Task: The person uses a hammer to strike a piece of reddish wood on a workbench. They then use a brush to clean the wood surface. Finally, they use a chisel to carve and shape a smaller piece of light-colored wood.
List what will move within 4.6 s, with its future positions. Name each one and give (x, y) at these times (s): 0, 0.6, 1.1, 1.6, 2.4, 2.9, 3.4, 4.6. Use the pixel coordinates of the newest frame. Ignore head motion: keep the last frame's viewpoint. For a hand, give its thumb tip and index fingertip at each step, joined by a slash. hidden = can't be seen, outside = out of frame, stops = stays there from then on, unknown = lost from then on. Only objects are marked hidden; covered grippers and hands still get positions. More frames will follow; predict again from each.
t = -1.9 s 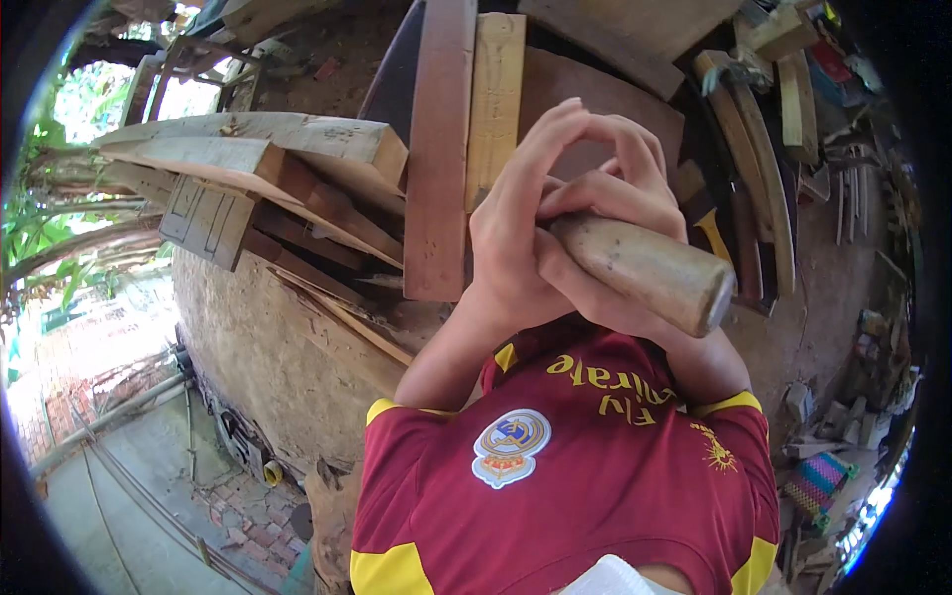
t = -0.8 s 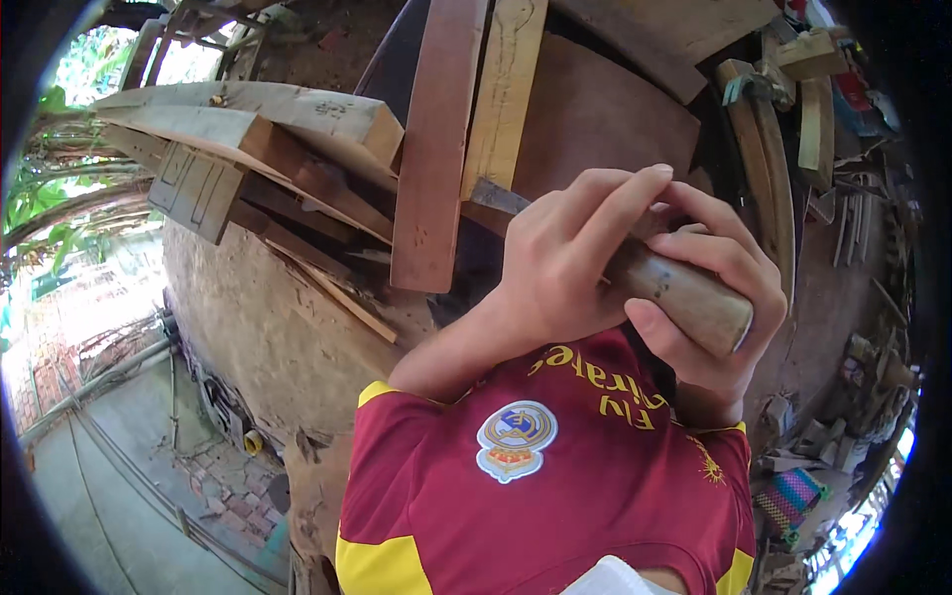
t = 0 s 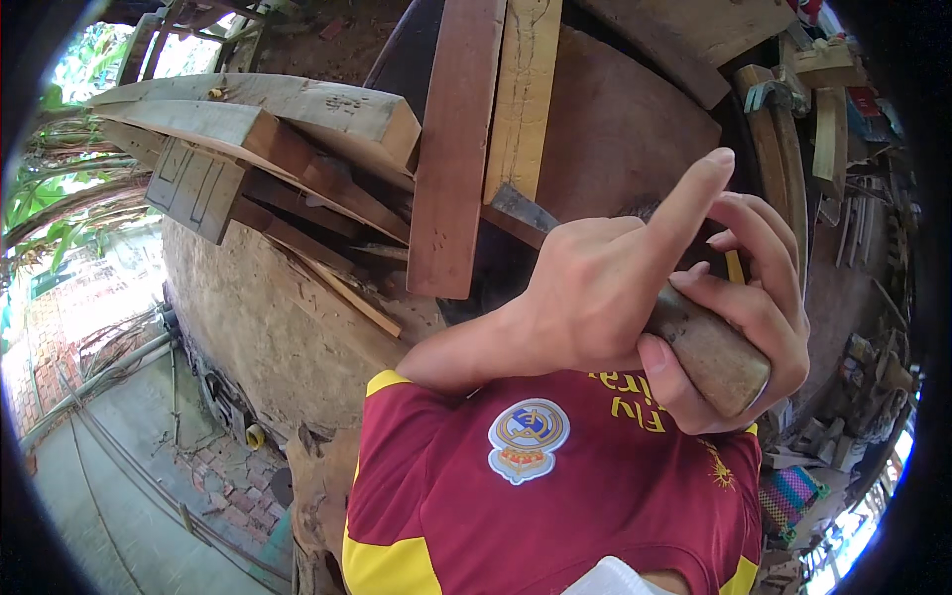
wood-handled chisel: (647, 305) (642, 289) (664, 256) (654, 231) (524, 241) (516, 247) (537, 261) (538, 280)
left hand: (693, 276)/(704, 152) (692, 287)/(664, 236) (702, 264)/(678, 244) (694, 273)/(661, 209) (606, 182)/(554, 218) (610, 188)/(545, 220) (618, 200)/(564, 232) (625, 219)/(564, 242)
right hand: (661, 339)/(699, 269) (669, 322)/(697, 243) unknown

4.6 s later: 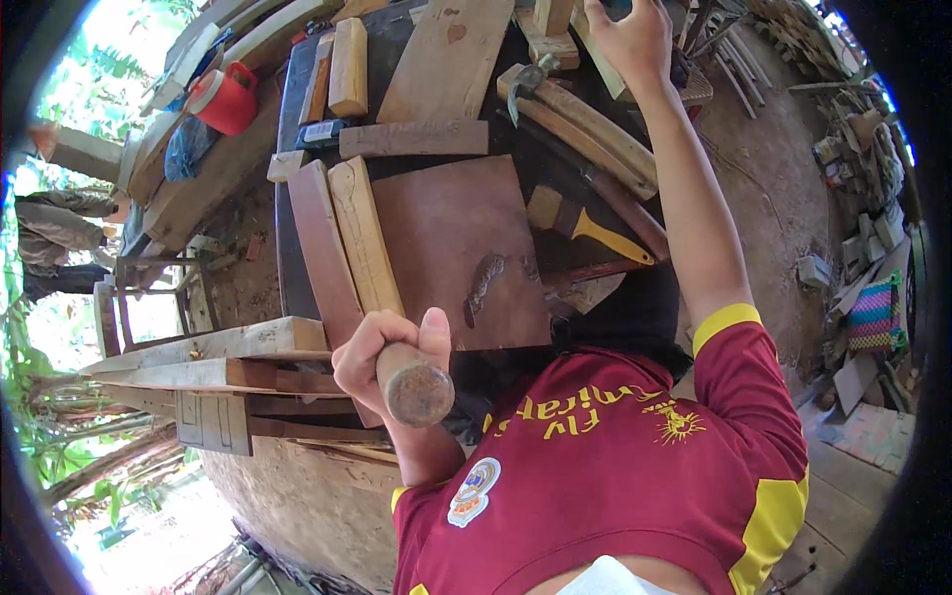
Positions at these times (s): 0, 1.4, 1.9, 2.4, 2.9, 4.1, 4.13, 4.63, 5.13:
wood-handled chisel: (409, 379) (369, 389) (371, 390) (387, 394) (437, 360) (497, 315) (497, 314) (499, 321) (497, 344)
claw hammer: (580, 119) (580, 119) (538, 93) (497, 111) stops
long wooden mallet block: (573, 134) (573, 134) (573, 134) (573, 134) (585, 92) (372, 234) (372, 233) (376, 239) (390, 247)
left hand: (438, 305)/(413, 347) (415, 315)/(393, 356) (422, 313)/(393, 357) (435, 316)/(405, 356) (471, 293)/(431, 340) (522, 291)/(496, 303) (523, 293)/(497, 303) (531, 301)/(501, 305) (526, 308)/(503, 328)
right hand: outside (619, 149)/(634, 126) (557, 119)/(565, 106) (589, 127)/(591, 92) (623, 126)/(631, 91) (423, 271)/(408, 242) (423, 272)/(408, 243) (423, 282)/(405, 248) (446, 308)/(421, 265)

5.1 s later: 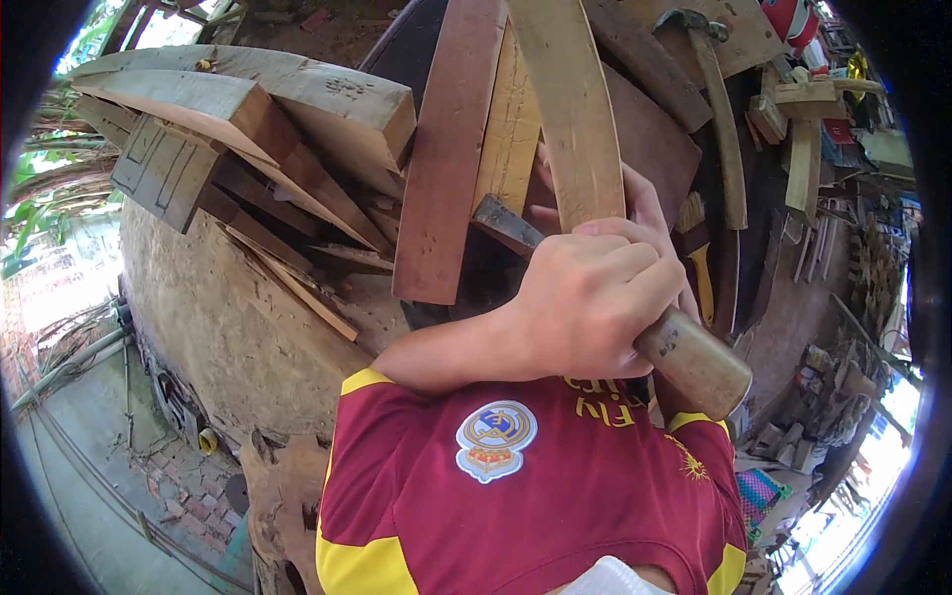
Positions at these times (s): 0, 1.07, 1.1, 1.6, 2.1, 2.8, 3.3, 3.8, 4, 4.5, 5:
wood-handled chisel: (622, 308) (589, 331) (589, 333) (570, 366) (313, 323) (345, 264) (334, 265) (325, 356) (547, 402) (623, 291) (610, 314)
long wooden mallet block: (576, 119) (577, 152) (580, 153) (582, 165) (578, 178) (585, 158) (560, 163) (587, 170) (621, 179) (696, 217) (709, 213)
light yellow wood piece with pencil markings: (510, 126) (508, 157) (508, 157) (501, 163) (507, 157) (514, 138) (534, 118) stops
long reddish wood plank: (446, 149) (446, 149) (446, 149) (446, 149) (446, 149) (446, 139) (437, 147) (454, 126) stops
left hand: (674, 300)/(650, 302) (648, 309)/(623, 318) (647, 310)/(621, 321) (624, 347)/(595, 357) (366, 329)/(324, 302) (366, 272)/(345, 254) (362, 273)/(345, 259) (388, 283)/(354, 303) (619, 371)/(587, 361) (649, 307)/(653, 287) (654, 298)/(615, 298)
right hand: (574, 223)/(560, 157) (576, 244)/(545, 189) (576, 248)/(545, 191) (593, 269)/(538, 193) (588, 270)/(532, 197) (591, 244)/(546, 177) (567, 258)/(540, 192) (589, 258)/(556, 185) (621, 278)/(581, 193) (657, 281)/(648, 235) (696, 327)/(657, 237)

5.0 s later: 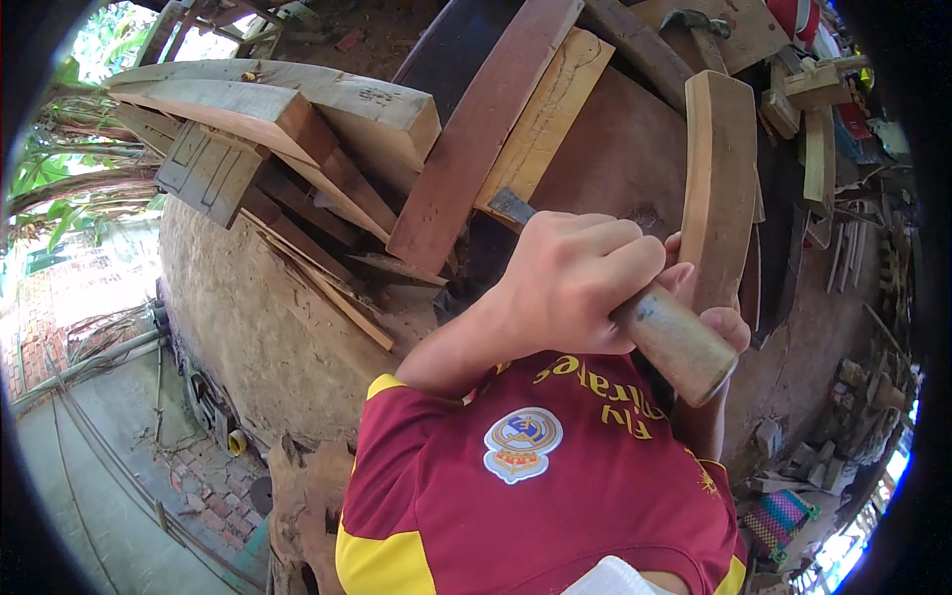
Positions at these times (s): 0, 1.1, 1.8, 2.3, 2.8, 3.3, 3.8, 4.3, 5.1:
wood-handled chisel: (622, 297) (607, 304) (631, 238) (635, 237) (637, 239) (637, 238) (625, 241) (633, 341) (545, 222)
long wooden mallet block: (718, 201) (840, 369) (863, 371) (834, 410) (806, 423) (750, 307) (750, 295) (788, 360) (774, 314)
light yellow wood piece with pencil markings: (546, 122) (546, 122) (546, 122) (546, 122) (546, 122) (546, 122) (546, 122) (546, 122) (577, 111)
left hand: (665, 282)/(625, 281) (635, 301)/(617, 296) (645, 260)/(630, 231) (648, 260)/(635, 230) (647, 257)/(637, 231) (643, 253)/(639, 230) (633, 252)/(635, 229) (659, 342)/(651, 337) (573, 218)/(536, 210)
right hand: (713, 316)/(674, 232) (791, 357)/(865, 356) (765, 357)/(855, 415) (774, 362)/(842, 403) (754, 362)/(806, 384) (697, 341)/(753, 354) (697, 341)/(753, 341) (716, 351)/(766, 359) (702, 324)/(761, 325)

